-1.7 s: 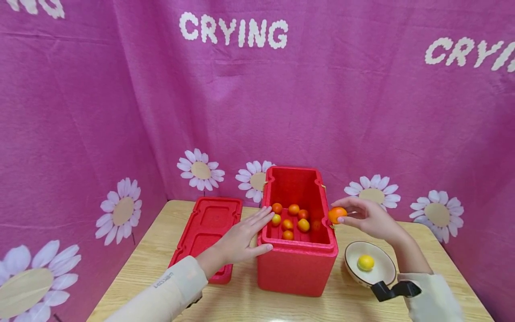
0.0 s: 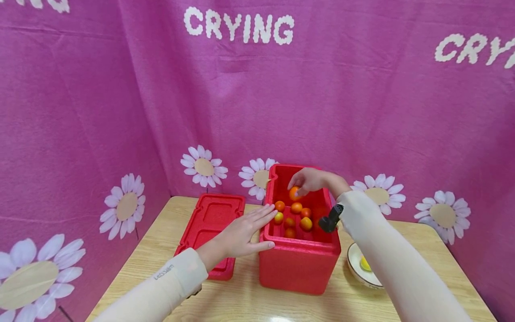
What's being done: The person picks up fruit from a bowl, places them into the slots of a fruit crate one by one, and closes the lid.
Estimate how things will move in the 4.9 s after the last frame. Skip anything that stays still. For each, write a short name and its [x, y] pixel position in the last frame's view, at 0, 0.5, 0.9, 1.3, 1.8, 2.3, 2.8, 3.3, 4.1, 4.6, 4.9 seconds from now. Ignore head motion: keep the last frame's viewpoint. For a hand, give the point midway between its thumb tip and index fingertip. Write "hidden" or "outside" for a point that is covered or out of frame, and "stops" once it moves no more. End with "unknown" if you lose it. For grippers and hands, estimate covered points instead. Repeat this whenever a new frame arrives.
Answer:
orange tangerine: [295, 193] [293, 203] [290, 213] stops
right hand: [294, 191] [291, 202] [291, 196] [292, 193] [305, 196] [329, 207] [352, 233] [362, 248] [366, 259] [364, 265] [364, 265]

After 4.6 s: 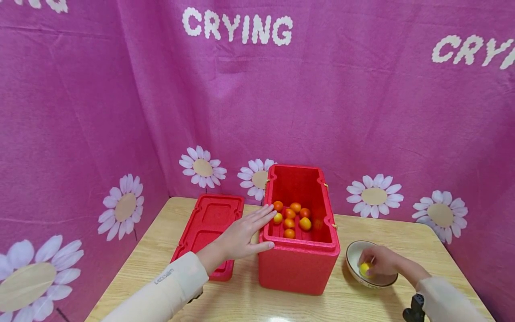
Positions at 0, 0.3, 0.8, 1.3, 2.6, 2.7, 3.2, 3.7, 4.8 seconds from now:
yellow lemon: [366, 268] [366, 269] [368, 267] [371, 263] [366, 235] [364, 233] [354, 221] [342, 211] [314, 195]
right hand: [363, 265] [363, 265] [366, 264] [368, 261] [361, 234] [359, 232] [350, 221] [338, 211] [311, 193]

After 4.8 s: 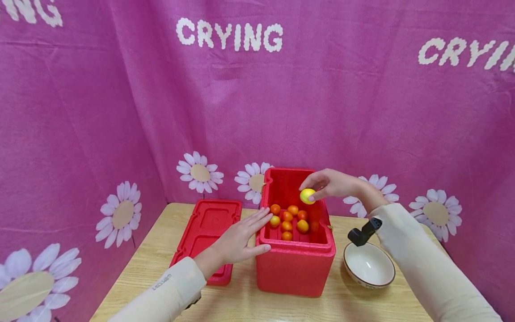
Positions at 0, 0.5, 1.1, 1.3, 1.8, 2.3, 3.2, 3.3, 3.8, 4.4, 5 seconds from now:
yellow lemon: [307, 196] [291, 190] [283, 201] [287, 208] hidden hidden hidden [303, 238] stops
right hand: [306, 195] [290, 188] [283, 198] [285, 205] [295, 207] [298, 200] [263, 209] [256, 209] [221, 228] [234, 245] [233, 251]

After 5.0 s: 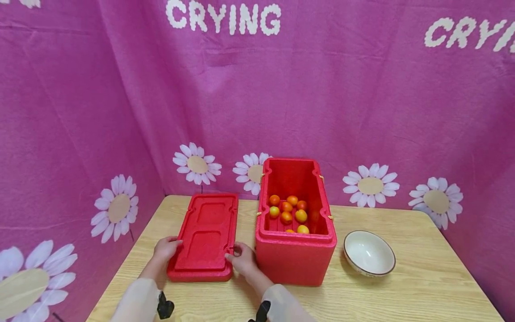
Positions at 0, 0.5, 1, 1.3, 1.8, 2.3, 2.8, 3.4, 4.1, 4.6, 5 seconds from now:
red foam crate lid: [205, 233] [203, 237] [199, 231] [197, 220] [199, 203] [225, 185] [265, 178] [292, 171] [295, 154] [295, 143] [299, 140]
left hand: [187, 236] [181, 241] [178, 239] [173, 232] [173, 216] [195, 197] [228, 191] [257, 181] [261, 169] [259, 164] [256, 156]
right hand: [233, 243] [233, 248] [230, 240] [225, 232] [230, 220] [264, 205] [305, 198] [330, 193] [332, 173] [332, 168] [335, 162]

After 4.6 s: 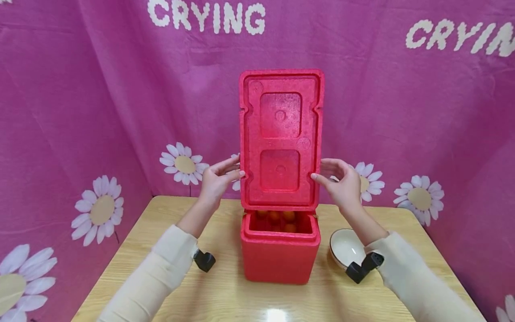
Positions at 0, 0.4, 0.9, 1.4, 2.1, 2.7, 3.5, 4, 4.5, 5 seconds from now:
red foam crate lid: [280, 143] [284, 140] [287, 154] [280, 174] [280, 191] [279, 190] [279, 187] stops
left hand: [245, 163] [242, 156] [240, 151] [239, 172] [244, 196] [246, 199] [248, 194] [248, 194] [248, 195] [254, 191]
right hand: [317, 167] [320, 161] [327, 157] [319, 179] [319, 200] [316, 204] [315, 196] stops

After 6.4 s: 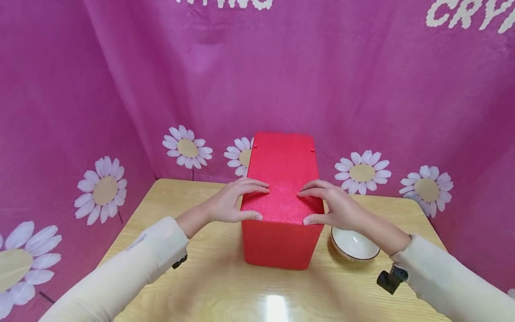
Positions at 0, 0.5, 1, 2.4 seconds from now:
left hand: [268, 203] [269, 195] [278, 159] [274, 155]
right hand: [302, 206] [302, 202] [299, 159] [300, 156]

